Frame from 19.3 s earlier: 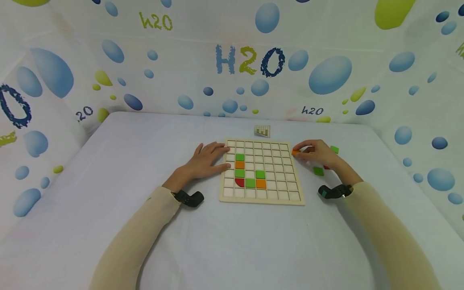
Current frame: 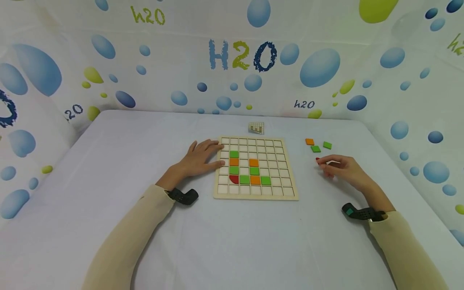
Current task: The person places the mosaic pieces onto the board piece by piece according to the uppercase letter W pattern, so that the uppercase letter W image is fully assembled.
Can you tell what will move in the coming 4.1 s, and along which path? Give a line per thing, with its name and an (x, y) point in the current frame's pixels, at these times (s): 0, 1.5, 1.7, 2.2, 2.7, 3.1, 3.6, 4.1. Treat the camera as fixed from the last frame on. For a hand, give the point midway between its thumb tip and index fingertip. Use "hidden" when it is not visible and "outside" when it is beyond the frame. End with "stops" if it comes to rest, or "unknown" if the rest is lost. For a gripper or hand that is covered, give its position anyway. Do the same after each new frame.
red quarter-circle mosaic tile: (319, 160) (315, 164) (315, 164) (315, 165) (312, 167) (308, 169) (300, 173) (294, 174)
right hand: (314, 165) (309, 165) (309, 165) (309, 167) (305, 168) (300, 171) (294, 174) (287, 176)

